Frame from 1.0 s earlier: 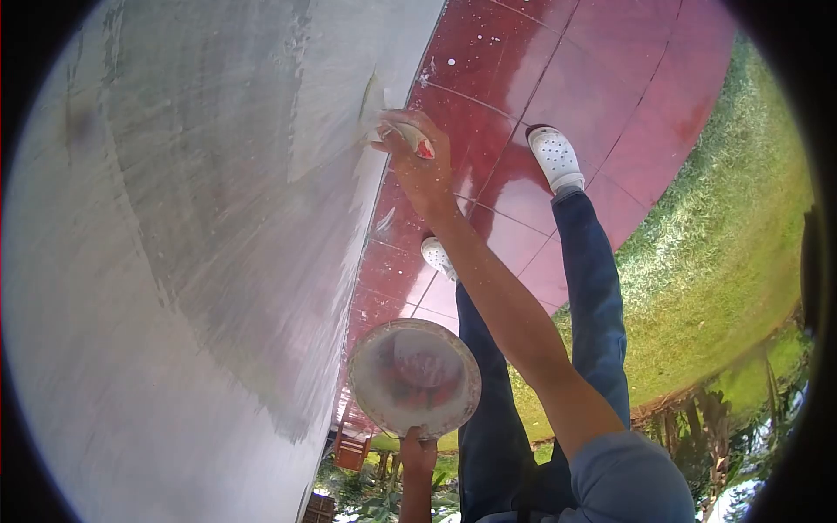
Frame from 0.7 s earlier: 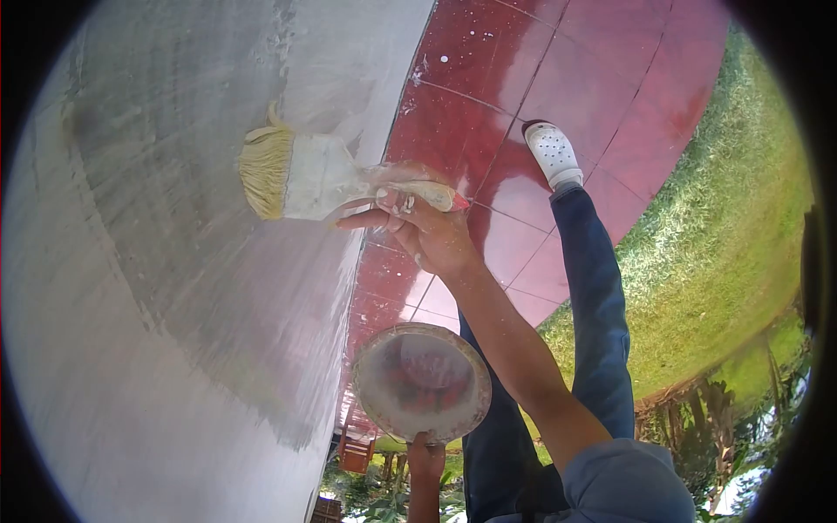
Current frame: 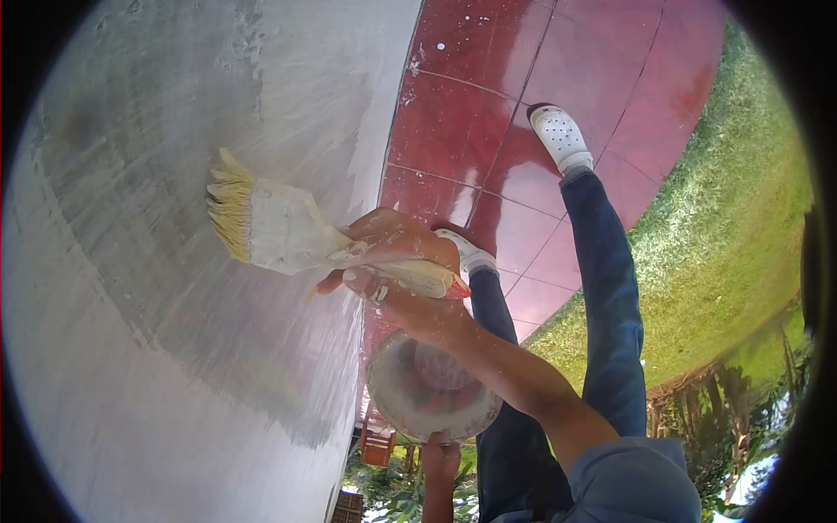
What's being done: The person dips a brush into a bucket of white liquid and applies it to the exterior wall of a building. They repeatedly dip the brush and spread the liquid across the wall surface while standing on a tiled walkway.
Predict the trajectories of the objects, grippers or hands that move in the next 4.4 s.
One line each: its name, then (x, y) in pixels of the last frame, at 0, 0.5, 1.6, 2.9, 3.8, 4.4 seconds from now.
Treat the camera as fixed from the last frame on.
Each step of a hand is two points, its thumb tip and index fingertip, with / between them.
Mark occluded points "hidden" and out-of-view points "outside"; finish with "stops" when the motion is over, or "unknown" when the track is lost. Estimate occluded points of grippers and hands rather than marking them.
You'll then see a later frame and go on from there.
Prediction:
wide paint brush: (314, 238) (398, 90) (358, 26) outside hidden hidden
small paint-stained bucket: (434, 384) (434, 383) (434, 377) (437, 374) (442, 368) (440, 364)
left hand: (452, 439)/(445, 425) (451, 441)/(447, 431) (446, 436)/(442, 427) (443, 433)/(433, 411) stops
right hand: (352, 265)/(345, 246) (399, 90)/(394, 84) (418, 23)/(391, 13) outside unknown

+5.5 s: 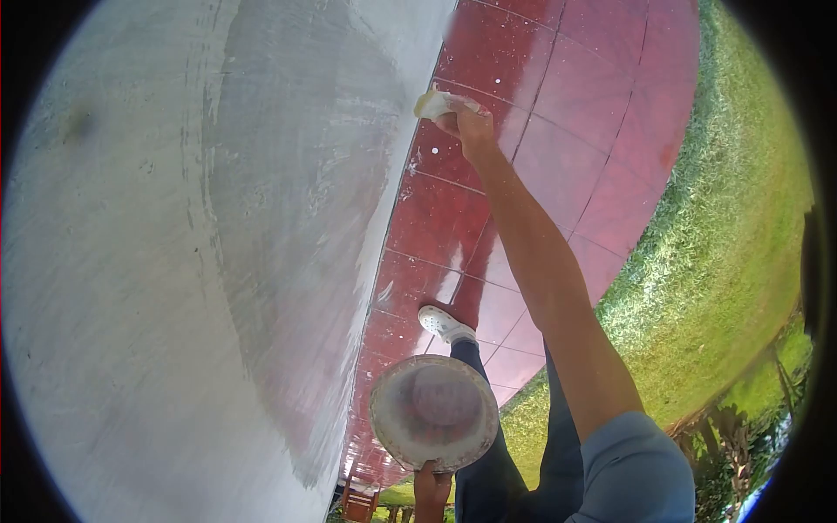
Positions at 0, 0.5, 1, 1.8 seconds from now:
wide paint brush: (442, 103) (402, 10) outside outside
right hand: (450, 102)/(445, 97) (454, 22)/(431, 11) outside outside

